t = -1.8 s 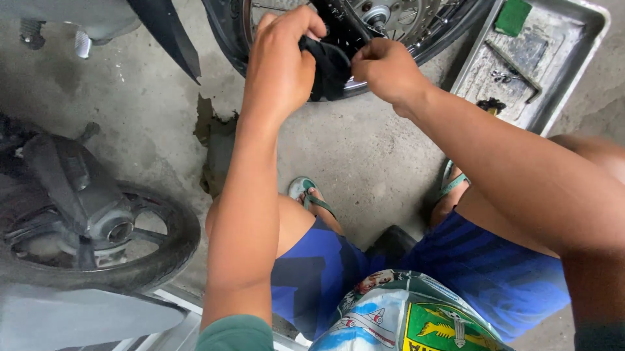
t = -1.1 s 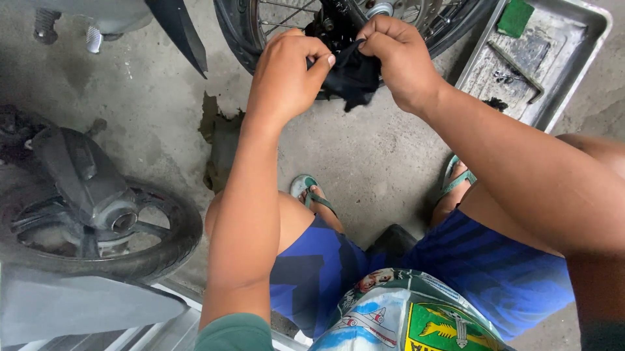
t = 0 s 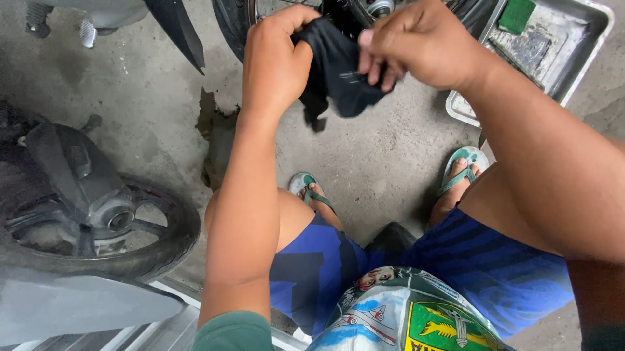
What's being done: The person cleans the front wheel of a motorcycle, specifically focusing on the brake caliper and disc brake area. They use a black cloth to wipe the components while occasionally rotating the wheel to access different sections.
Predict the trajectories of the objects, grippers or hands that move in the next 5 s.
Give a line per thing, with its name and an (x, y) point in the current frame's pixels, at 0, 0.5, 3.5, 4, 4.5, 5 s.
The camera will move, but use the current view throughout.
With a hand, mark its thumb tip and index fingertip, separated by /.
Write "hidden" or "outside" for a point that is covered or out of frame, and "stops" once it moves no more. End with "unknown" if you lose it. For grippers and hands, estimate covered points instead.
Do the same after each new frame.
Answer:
black cloth: (337, 70) (351, 70) (329, 49) (353, 110) (352, 93) (358, 45)
left hand: (304, 34)/(324, 27) (317, 57)/(351, 35) outside (326, 92)/(328, 99) (334, 88)/(338, 88) (338, 71)/(349, 75)
right hand: (363, 38)/(377, 70) (365, 62)/(371, 63) (341, 34)/(369, 60) (378, 108)/(398, 114) (361, 77)/(364, 84) outside/(371, 0)

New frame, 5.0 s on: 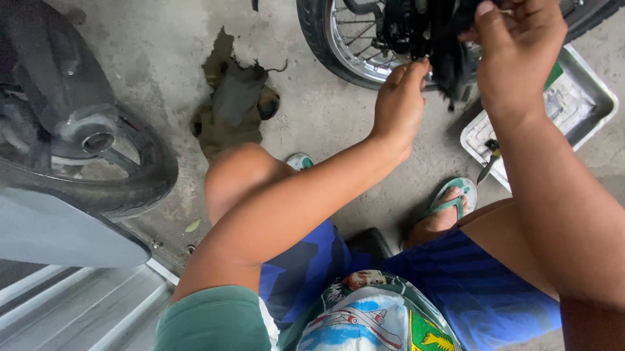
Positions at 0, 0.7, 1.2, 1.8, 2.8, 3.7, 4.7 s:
black cloth: (451, 47) (427, 22) (433, 35) (443, 4) outside outside (478, 14)
left hand: (422, 65)/(428, 74) (407, 67)/(407, 81) (405, 53)/(414, 57) (414, 30)/(426, 42) outside outside (441, 31)/(432, 6)
right hand: (484, 3)/(490, 6) (404, 74)/(426, 29) (431, 75)/(426, 40) (452, 32)/outside (433, 34)/outside (474, 16)/outside (465, 46)/(465, 24)

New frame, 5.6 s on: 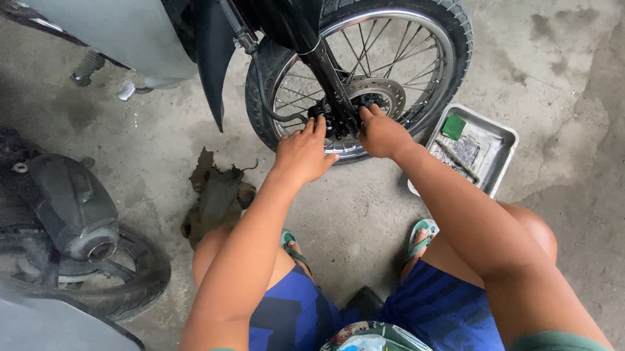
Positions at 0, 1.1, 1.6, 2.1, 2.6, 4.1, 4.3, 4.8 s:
right hand: (362, 134)/(362, 111) (358, 153)/(365, 113) stops

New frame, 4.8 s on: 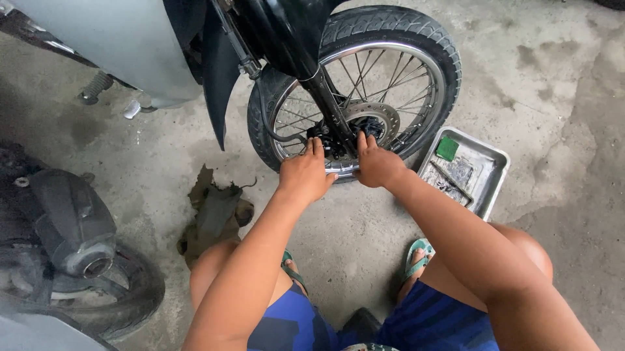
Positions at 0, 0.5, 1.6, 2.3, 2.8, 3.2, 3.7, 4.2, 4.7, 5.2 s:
black cloth: (367, 128) (360, 137) (360, 138) (361, 156) (347, 123) (359, 137) (354, 138) (356, 142) (356, 135) (370, 127)
right hand: (355, 171)/(361, 134) (356, 151)/(359, 130) (362, 153)/(365, 135) (353, 169)/(364, 157) (348, 131)/(346, 117) (360, 150)/(363, 132) (360, 146)/(358, 127) (357, 163)/(356, 156) (364, 143)/(355, 123) (365, 164)/(363, 128)

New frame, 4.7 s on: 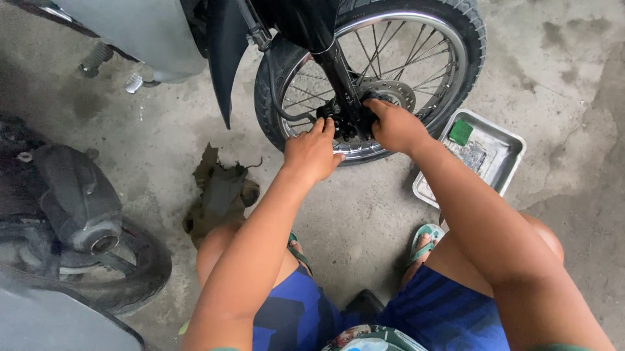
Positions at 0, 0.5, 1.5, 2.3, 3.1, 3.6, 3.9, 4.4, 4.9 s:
black cloth: (368, 115) (383, 107) (351, 125) (353, 113) (337, 109) (342, 112) stops
left hand: (340, 157)/(329, 122) (339, 156)/(329, 121) (365, 122)/(362, 103) (338, 99)/(332, 102) (334, 110)/(329, 103) (337, 115)/(329, 95) (338, 124)/(335, 115) (345, 124)/(343, 118) (343, 120)/(346, 122)
right hand: (376, 124)/(368, 102) (375, 147)/(375, 108) (358, 150)/(352, 139) (410, 123)/(410, 99) (370, 165)/(366, 123) (369, 171)/(365, 124) (371, 171)/(366, 123) stops

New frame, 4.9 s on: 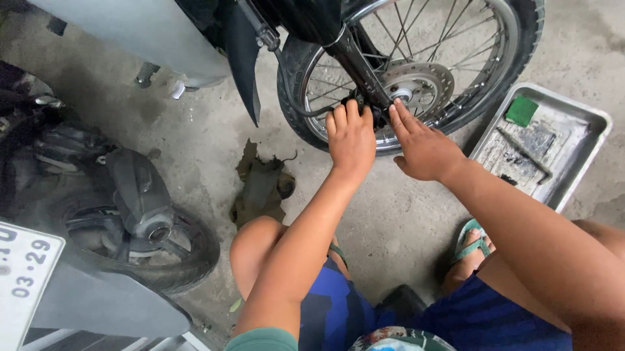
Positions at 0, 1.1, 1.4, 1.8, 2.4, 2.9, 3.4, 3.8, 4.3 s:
black cloth: (361, 107) (359, 105) (359, 108) (359, 111) (367, 111) (367, 110) (368, 109) (371, 98) (373, 104)
left hand: (362, 112)/(365, 114) (364, 119)/(363, 119) (359, 119)/(365, 115) (364, 119)/(363, 112) (352, 112)/(351, 105) (350, 111)/(348, 115) (357, 112)/(353, 102) (347, 99)/(343, 91) (350, 104)/(346, 93)
right hand: (400, 161)/(391, 111) (403, 160)/(394, 109) (410, 203)/(401, 174) (432, 318)/(410, 282) (388, 165)/(381, 170) (374, 106)/(379, 97) (391, 140)/(397, 146) (372, 172)/(384, 169) (369, 169)/(374, 171)

